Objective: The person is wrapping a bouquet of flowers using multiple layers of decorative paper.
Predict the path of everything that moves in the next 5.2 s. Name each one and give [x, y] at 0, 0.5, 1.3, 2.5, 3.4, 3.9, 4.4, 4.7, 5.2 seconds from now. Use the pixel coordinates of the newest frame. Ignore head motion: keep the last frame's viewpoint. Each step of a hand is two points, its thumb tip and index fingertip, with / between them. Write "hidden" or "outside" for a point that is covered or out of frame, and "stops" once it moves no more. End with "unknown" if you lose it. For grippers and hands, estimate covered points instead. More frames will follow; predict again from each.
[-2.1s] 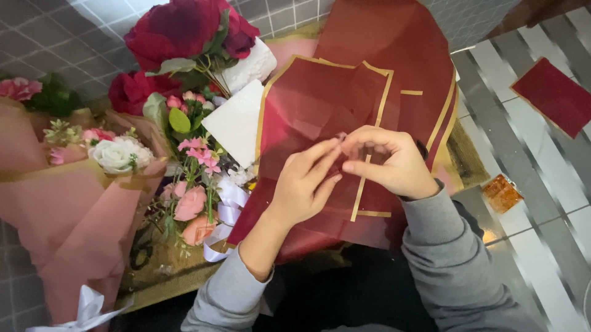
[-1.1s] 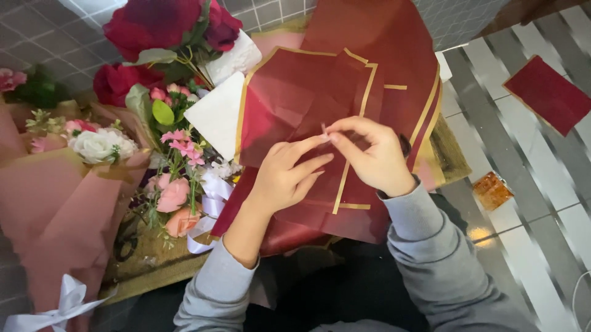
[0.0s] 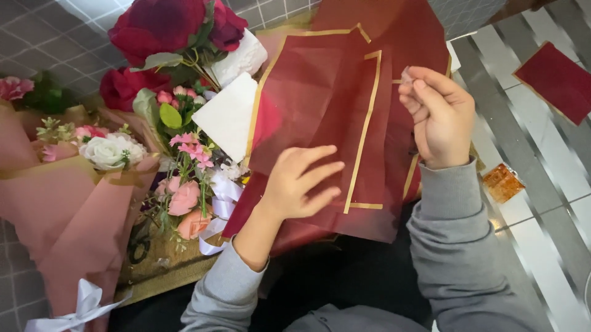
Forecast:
translucent red wrapping sheet with gold border: [303, 106] [303, 108] [299, 97] [271, 79] [288, 89] [280, 91] [282, 91] [278, 86] [273, 76]
small piece of clear tape: [406, 76] [394, 73] [367, 92] hidden hidden hidden hidden hidden hidden
left hand: [340, 190]/[344, 165] [278, 141]/[249, 96] [253, 125]/[255, 108] [251, 120]/[216, 98] [284, 140]/[287, 125] [267, 132]/[288, 120] [271, 122]/[294, 112] [266, 130]/[288, 124] [264, 128]/[285, 122]
right hand: [422, 83]/[416, 69] [399, 81]/[401, 75] [386, 116]/[372, 94] [315, 121]/[323, 102] [320, 136]/[315, 124] [316, 132]/[310, 127] [317, 132]/[310, 132] [313, 132]/[305, 131] [314, 138]/[299, 138]

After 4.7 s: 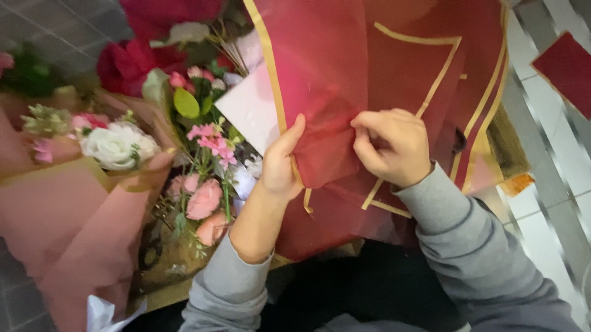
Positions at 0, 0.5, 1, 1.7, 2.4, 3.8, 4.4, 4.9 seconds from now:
translucent red wrapping sheet with gold border: [316, 69] [311, 56] [279, 44] [300, 64] [355, 104] [378, 214] [371, 208] [341, 205]
left hand: [299, 121]/[323, 113] [295, 118]/[318, 111] [274, 114]/[293, 105] [302, 120]/[311, 117] [279, 105]/[246, 76] [334, 172]/[326, 127] [331, 177]/[323, 133] [310, 177]/[297, 128]
right hand: [359, 126]/[352, 125] [361, 133]/[345, 133] [407, 96]/[396, 82] [450, 147]/[366, 95] [368, 143]/[370, 113] [365, 176]/[350, 135] [357, 166]/[345, 137] [357, 193]/[342, 148]

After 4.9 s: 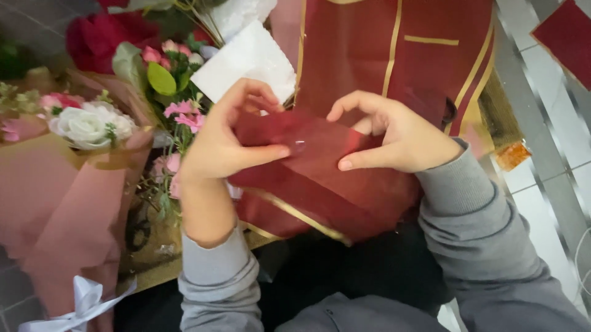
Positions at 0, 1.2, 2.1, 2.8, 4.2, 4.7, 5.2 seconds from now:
translucent red wrapping sheet with gold border: [323, 180] [301, 234] [309, 220] [311, 214] [305, 209] [303, 212] [295, 209]
left hand: [291, 152]/[275, 99] [314, 184]/[330, 141] [313, 171]/[333, 135] [319, 168]/[334, 130] [317, 168]/[328, 126] [313, 165]/[325, 122] [296, 156]/[314, 121]
right hand: [340, 168]/[324, 122] [388, 163]/[369, 155] [500, 101]/[495, 90] [472, 131]/[469, 126] [462, 149]/[453, 151] [506, 123]/[516, 102] [509, 114]/[505, 113]

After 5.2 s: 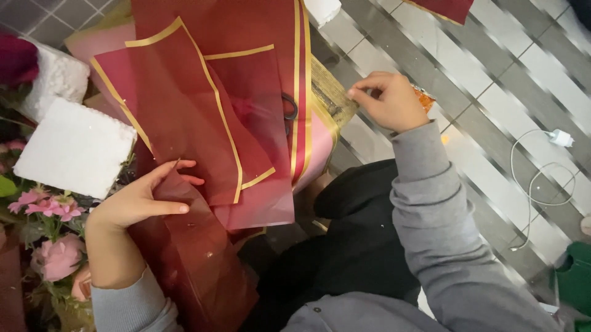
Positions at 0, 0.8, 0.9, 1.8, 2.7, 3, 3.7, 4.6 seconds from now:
translucent red wrapping sheet with gold border: [201, 260] [206, 259] [208, 259] [153, 243] [207, 135] [209, 131] [200, 117] [183, 109]
left hand: [182, 210]/[193, 167] [185, 212]/[198, 167] [187, 212]/[198, 168] [153, 205]/[72, 132] [211, 180]/[196, 149] [172, 170]/[150, 148] [163, 174]/[132, 148] [158, 165]/[145, 141]
right hand: [354, 94]/[353, 93] [377, 75]/[368, 57] [359, 66]/[359, 59] [170, 227]/[147, 208] [212, 107]/[221, 60] [217, 104]/[216, 56] [224, 94]/[210, 57] [200, 104]/[205, 82]

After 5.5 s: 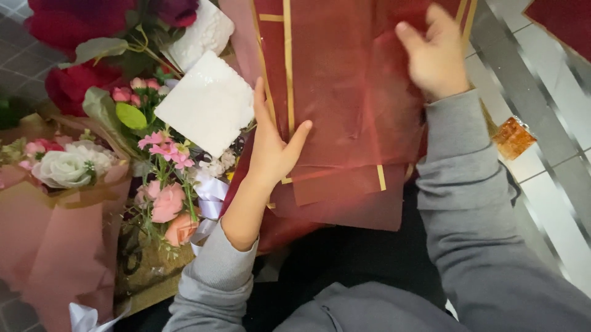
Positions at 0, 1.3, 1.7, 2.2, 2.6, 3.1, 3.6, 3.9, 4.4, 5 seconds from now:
translucent red wrapping sheet with gold border: [346, 78] [318, 98] [329, 96] [332, 94] [322, 91] [326, 108] [333, 105] [335, 108] [336, 106] [337, 94]
left hand: [305, 126]/[260, 83] [276, 132]/[263, 157] [370, 200]/[386, 168] [358, 217]/[375, 168] [355, 216]/[373, 166] [337, 167]/[351, 161] [346, 186]/[359, 161] [350, 201]/[361, 163] [323, 164]/[321, 136] [326, 172]/[315, 123]
right hand: [403, 29]/[402, 15] [297, 168]/[281, 130] [317, 155]/[303, 115] [317, 145]/[308, 103] [307, 122]/[307, 77] [325, 98]/[321, 46] [311, 122]/[299, 91] [339, 70]/[340, 36] [302, 159]/[284, 125] [323, 127]/[318, 77]

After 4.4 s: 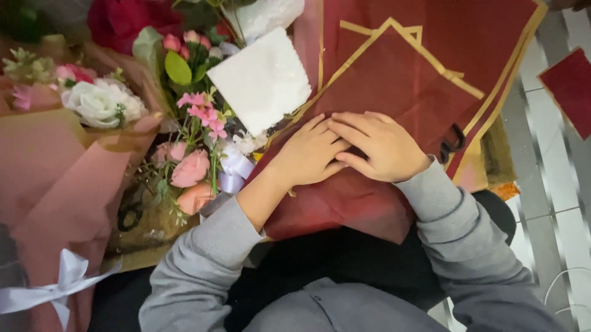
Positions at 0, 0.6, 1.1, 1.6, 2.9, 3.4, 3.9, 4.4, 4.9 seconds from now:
translucent red wrapping sheet with gold border: [380, 115] [382, 103] [379, 98] [375, 100] [379, 98] [376, 93] [376, 92] [379, 89] [368, 97]
left hand: [348, 166]/[352, 139] [351, 174]/[351, 126] [350, 173]/[345, 125] [349, 168]/[345, 123] [344, 165]/[340, 117] stops
right hand: [338, 158]/[330, 121] [359, 131]/[366, 82] [369, 113]/[386, 62] [365, 109]/[372, 68] [340, 154]/[356, 97] [363, 119]/[389, 57] [381, 76]/[401, 37] [376, 99]/[395, 47] [370, 102]/[394, 47]

